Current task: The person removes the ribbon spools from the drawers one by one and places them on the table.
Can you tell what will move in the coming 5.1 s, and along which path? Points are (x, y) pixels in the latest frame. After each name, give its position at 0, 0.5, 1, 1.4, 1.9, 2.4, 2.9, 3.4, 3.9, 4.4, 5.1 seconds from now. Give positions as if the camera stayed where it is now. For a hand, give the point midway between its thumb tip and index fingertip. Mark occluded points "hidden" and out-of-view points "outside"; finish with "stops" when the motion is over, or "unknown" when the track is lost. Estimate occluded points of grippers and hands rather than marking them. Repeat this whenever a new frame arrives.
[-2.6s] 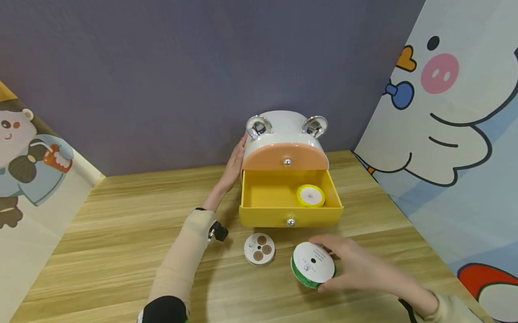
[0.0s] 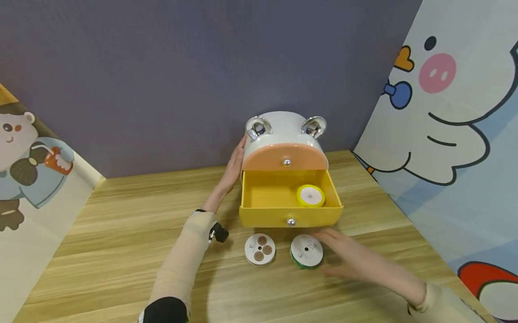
yellow ribbon spool: (311, 196) (311, 196) (311, 196) (311, 196) (311, 196) (309, 195) (309, 196) (305, 196) (308, 190) (322, 185) (357, 190)
right hand: (320, 256) (322, 240) (312, 196) (309, 190) (305, 195) (308, 194) (313, 197) (309, 196) (309, 193) (321, 186) (357, 195)

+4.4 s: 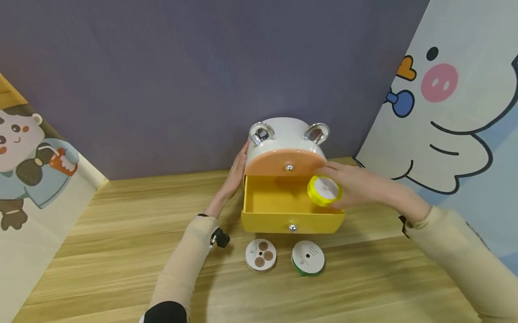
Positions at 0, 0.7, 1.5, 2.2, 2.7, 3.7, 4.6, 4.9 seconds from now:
yellow ribbon spool: (325, 190) (360, 197) (371, 223) (364, 240) (361, 247) stops
right hand: (323, 192) (359, 201) (371, 226) (363, 246) (361, 253) (360, 258) (330, 261) (305, 258)

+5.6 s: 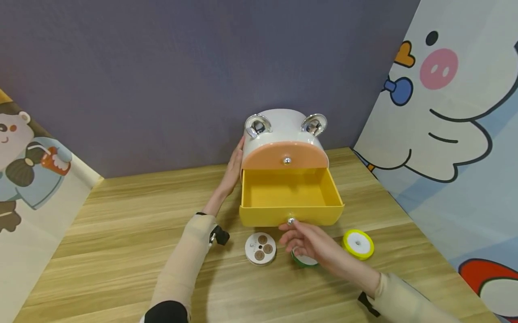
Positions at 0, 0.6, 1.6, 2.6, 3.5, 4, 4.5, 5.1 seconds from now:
yellow drawer: (291, 201) (291, 201) (288, 191) (287, 185) (285, 181) stops
right hand: (287, 226) (287, 225) (286, 206) (284, 195) (282, 188) (281, 185) (283, 198) (281, 203)

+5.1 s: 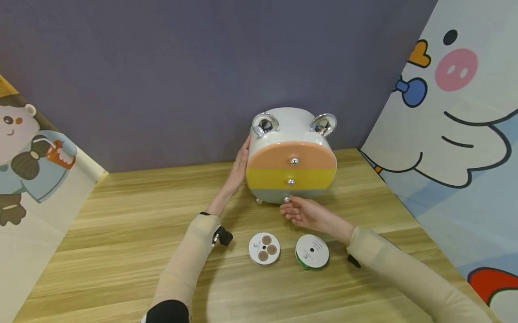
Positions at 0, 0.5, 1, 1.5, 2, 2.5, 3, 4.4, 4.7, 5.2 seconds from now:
gray-green drawer: (287, 196) (289, 195) (288, 196) (288, 198) (289, 201) (289, 204) (289, 205) (290, 212) stops
right hand: (287, 203) (285, 202) (285, 205) (285, 210) (286, 214) (286, 218) (287, 220) (292, 206) (292, 204) (286, 202)

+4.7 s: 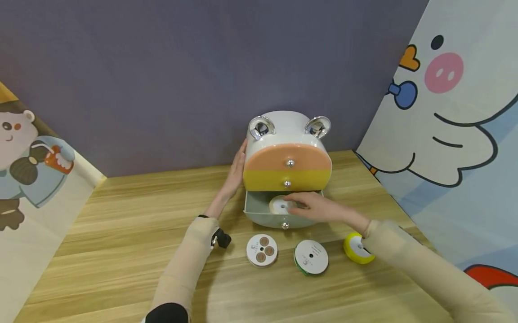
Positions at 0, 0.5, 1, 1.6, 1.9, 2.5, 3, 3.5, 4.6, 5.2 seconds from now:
cream ribbon spool: (282, 205) (282, 205) (282, 205) (281, 206) (283, 207) (289, 207) (295, 207) (300, 206) (314, 225) (323, 234)
right hand: (288, 205) (283, 203) (280, 207) (284, 207) (287, 208) (293, 209) (298, 211) (304, 212) (317, 228) (324, 237)

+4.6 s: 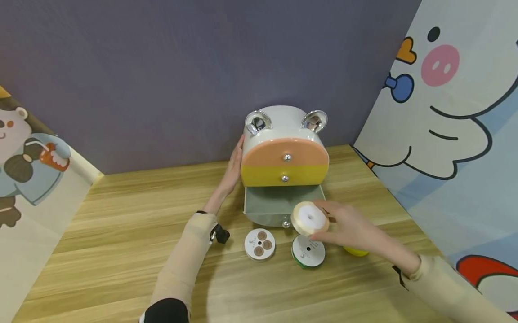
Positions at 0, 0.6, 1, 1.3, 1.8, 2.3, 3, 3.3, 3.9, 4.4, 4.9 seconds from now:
cream ribbon spool: (310, 219) (319, 228) (347, 221) (359, 215) (347, 201) (342, 203) stops
right hand: (313, 223) (321, 232) (352, 225) (362, 218) (351, 204) (347, 206) (355, 203) (329, 223) (294, 238) (289, 233) (286, 221)

